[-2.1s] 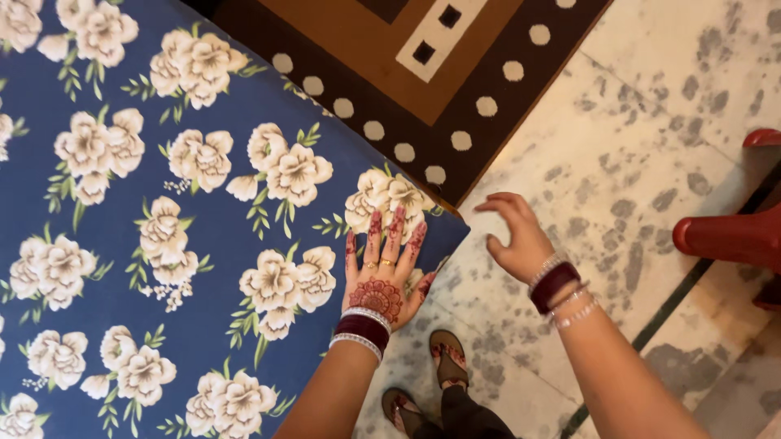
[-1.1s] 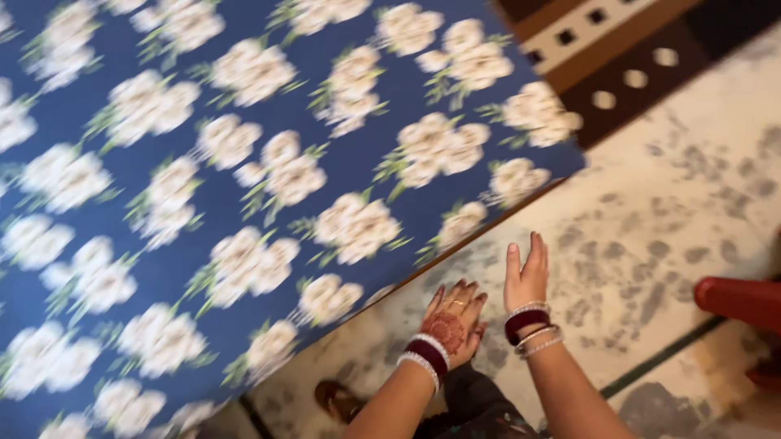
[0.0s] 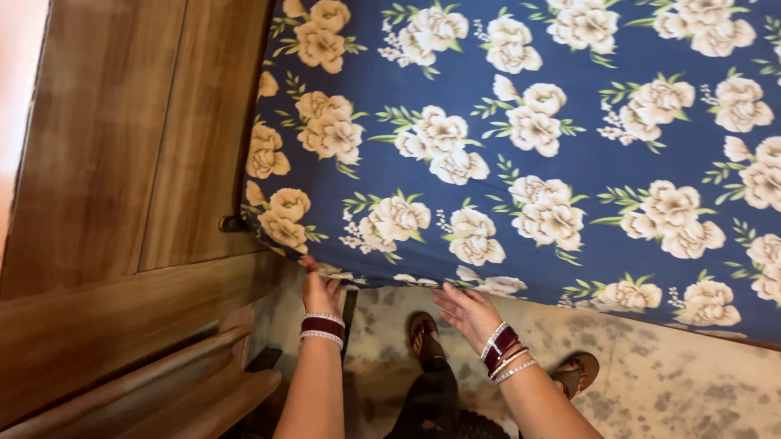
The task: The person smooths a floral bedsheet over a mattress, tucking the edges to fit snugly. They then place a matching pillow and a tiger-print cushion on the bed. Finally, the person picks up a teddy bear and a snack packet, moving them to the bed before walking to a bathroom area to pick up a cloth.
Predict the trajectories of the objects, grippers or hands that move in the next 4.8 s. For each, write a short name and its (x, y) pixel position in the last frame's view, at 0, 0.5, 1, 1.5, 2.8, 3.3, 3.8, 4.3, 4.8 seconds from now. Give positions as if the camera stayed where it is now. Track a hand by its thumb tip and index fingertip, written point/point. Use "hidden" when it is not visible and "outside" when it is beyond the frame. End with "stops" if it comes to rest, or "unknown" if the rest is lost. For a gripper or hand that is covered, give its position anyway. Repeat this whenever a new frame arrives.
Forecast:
blue floral bedsheet: (512, 152) (494, 155) (494, 156) (490, 159) (475, 164) (455, 163) (483, 162) (515, 169) (538, 178)
left hand: (306, 261)/(323, 261) (323, 285)/(321, 291) (327, 266)/(331, 264) (303, 225)/(320, 227) (286, 198)/(305, 196) (259, 219)/(276, 225) (283, 203)/(245, 192) (291, 259)/(286, 278) (437, 295)/(455, 289)
right hand: (450, 287)/(445, 287) (431, 292)/(424, 301) (425, 270)/(414, 268) (427, 262)/(419, 255) (385, 301)/(402, 299) (312, 253)/(301, 194) (278, 263)/(264, 242) (480, 323)/(480, 309) (576, 313)/(568, 304)

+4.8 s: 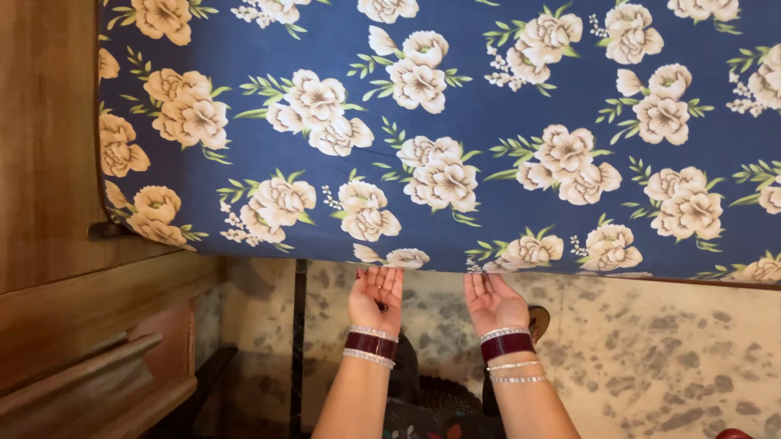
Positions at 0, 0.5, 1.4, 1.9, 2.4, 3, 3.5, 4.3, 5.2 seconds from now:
blue floral bedsheet: (439, 137) (431, 145) (420, 139) (425, 135) (432, 130) (432, 135) (421, 137) (412, 138) (436, 124)
left hand: (359, 273)/(377, 264) (385, 261)/(377, 251) (313, 267)/(358, 257) (353, 227)/(360, 229) (259, 216)/(273, 227) (214, 199)/(231, 221) (198, 200)/(209, 226) (188, 202)/(192, 229) (161, 217)/(121, 194)
right hand: (495, 271)/(488, 263) (478, 264)/(478, 253) (505, 257)/(486, 248) (525, 237)/(491, 237) (546, 262)/(515, 265) (540, 265)/(514, 275) (460, 279)/(448, 280) (412, 267)/(401, 267) (365, 224)/(377, 180)

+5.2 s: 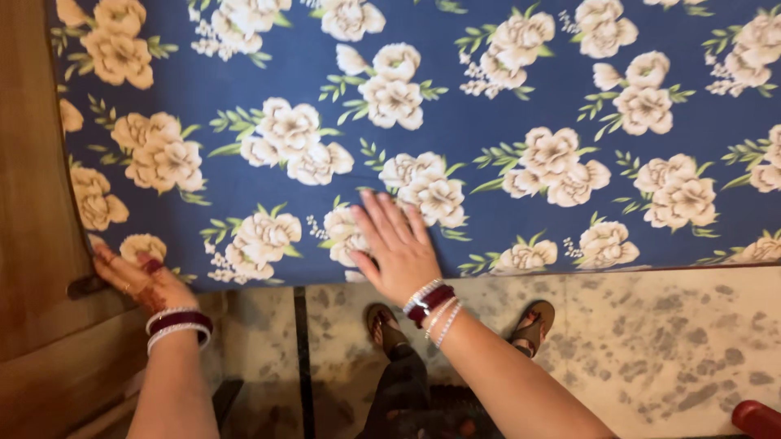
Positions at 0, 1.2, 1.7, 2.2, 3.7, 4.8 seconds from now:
left hand: (146, 261)/(100, 244) (487, 216)/(456, 194) outside outside outside outside
right hand: (354, 249)/(361, 203) outside outside outside unknown

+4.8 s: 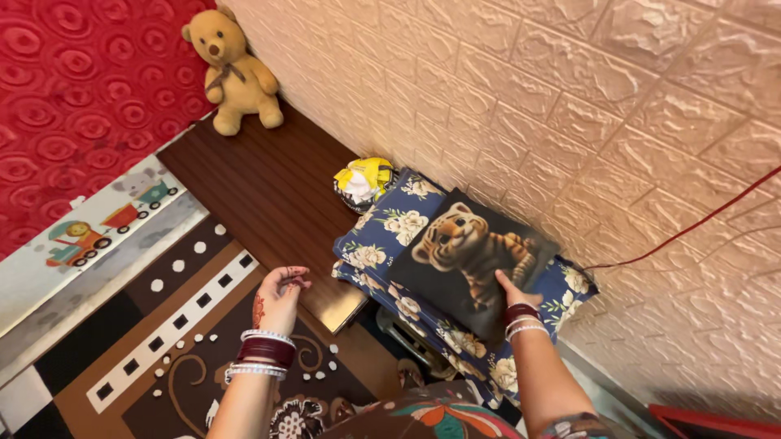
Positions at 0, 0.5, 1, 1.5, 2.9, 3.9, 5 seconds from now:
tiger-print cushion: (473, 262) (403, 260) (340, 265) (356, 283) (348, 296) (237, 385) outside
blue floral pillow: (458, 287) (458, 287) (458, 287) (467, 277) (467, 280) (354, 277) outside
left hand: (298, 285)/(303, 274) (355, 269)/(352, 281) (345, 268)/(317, 268) (358, 279)/(341, 267) (346, 294)/(328, 284) (215, 404)/(190, 408) outside
right hand: (498, 272)/(541, 298) (447, 273)/(440, 280) (480, 253)/(484, 259) (491, 244)/(512, 241) (486, 235)/(515, 234) (367, 292)/(388, 284) outside

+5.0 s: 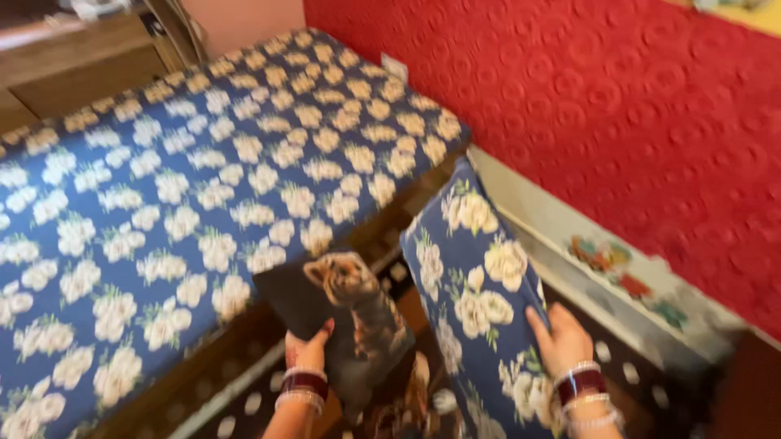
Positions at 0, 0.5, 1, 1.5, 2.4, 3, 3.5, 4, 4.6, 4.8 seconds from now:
tiger-print cushion: (339, 323) (348, 223) (338, 144) (325, 130) (346, 116) (356, 115) (357, 130) (356, 137) (356, 137) hidden
blue floral pillow: (482, 305) (458, 180) (438, 100) (424, 48) (427, 54) (431, 44) (428, 50) (428, 50) hidden hidden
left hand: (331, 330)/(310, 322) (341, 205)/(322, 207) (334, 120)/(319, 124) (330, 111)/(316, 117) (355, 90)/(341, 99) (363, 89)/(351, 97) (349, 111)/(330, 128) (329, 168)/(320, 173) (481, 415)/(467, 425) outside
right hand: (528, 311)/(547, 319) (490, 172)/(504, 182) (460, 85)/(471, 97) (441, 27)/(451, 36) (441, 31)/(447, 39) (446, 70)/(439, 51) (425, 66)/(422, 50) (378, 101)/(363, 87) (425, 224)/(393, 222) (449, 302)/(415, 315)

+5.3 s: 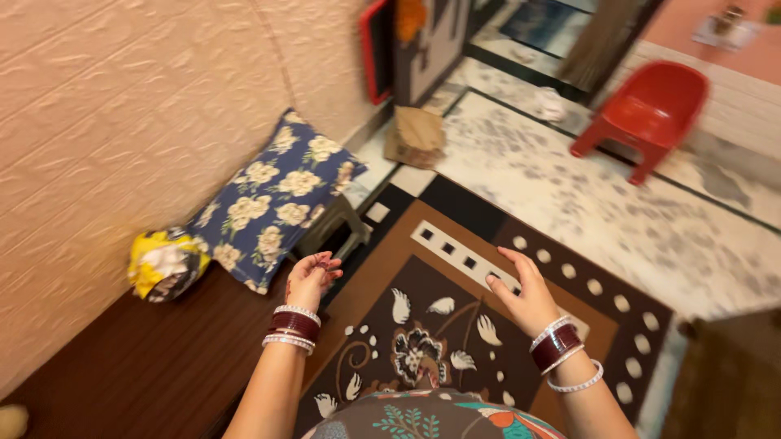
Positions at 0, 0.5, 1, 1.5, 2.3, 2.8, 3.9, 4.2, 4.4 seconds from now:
blue floral pillow: (275, 201) (275, 201) (275, 201) (289, 206) (283, 200) (241, 205) outside outside outside
left hand: (323, 263)/(328, 256) (281, 222)/(283, 216) (254, 176)/(251, 176) (264, 193)/(244, 191) (273, 191)/(260, 195) (248, 201)/(241, 196) outside outside outside
right hand: (489, 279)/(500, 250) (400, 184)/(406, 166) (288, 135)/(290, 119) (276, 143)/(280, 132) (268, 141)/(274, 129) (301, 192)/(309, 169) outside outside outside

